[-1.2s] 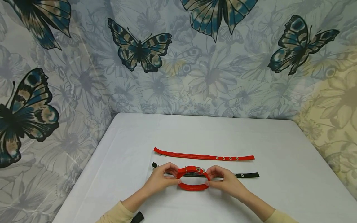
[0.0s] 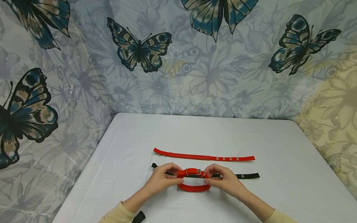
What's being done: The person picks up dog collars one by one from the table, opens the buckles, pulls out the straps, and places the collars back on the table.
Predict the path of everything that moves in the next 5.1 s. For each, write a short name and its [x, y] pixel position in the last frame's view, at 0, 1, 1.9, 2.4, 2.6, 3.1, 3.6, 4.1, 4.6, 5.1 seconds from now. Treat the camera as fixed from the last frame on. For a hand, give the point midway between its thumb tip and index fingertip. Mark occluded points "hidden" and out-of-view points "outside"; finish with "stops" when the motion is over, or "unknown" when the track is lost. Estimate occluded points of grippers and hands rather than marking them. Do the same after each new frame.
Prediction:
left hand: [188, 177] [192, 175] [194, 178] [197, 178] [199, 177] [197, 175] [198, 176] [198, 175] stops
right hand: [209, 178] [208, 178] [200, 176] [200, 176] [200, 176] [202, 174] [199, 176] [200, 173] [200, 169] [203, 163]

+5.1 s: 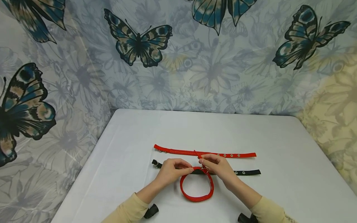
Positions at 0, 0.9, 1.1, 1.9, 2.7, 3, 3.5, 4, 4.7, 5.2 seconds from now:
left hand: [197, 170] [200, 165] [201, 165] [204, 168] [204, 168] [204, 168] [203, 167] [199, 164] [196, 163] [194, 161]
right hand: [205, 161] [205, 157] [204, 158] [202, 159] [203, 159] [203, 159] [204, 159] [205, 170] stops

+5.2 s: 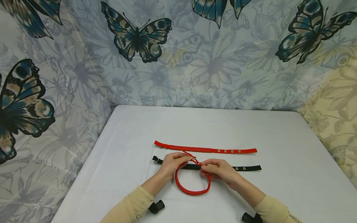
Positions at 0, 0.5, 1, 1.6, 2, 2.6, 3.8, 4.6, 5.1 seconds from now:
red dog collar: [193, 177] [193, 178] [194, 178] [194, 179] [195, 180] [197, 181] [199, 182] [201, 187] [202, 183]
left hand: [195, 158] [195, 159] [195, 159] [194, 159] [196, 160] [194, 160] [194, 164] [196, 170] [183, 156]
right hand: [207, 167] [205, 166] [205, 166] [205, 166] [205, 166] [206, 165] [206, 165] [206, 169] [225, 156]

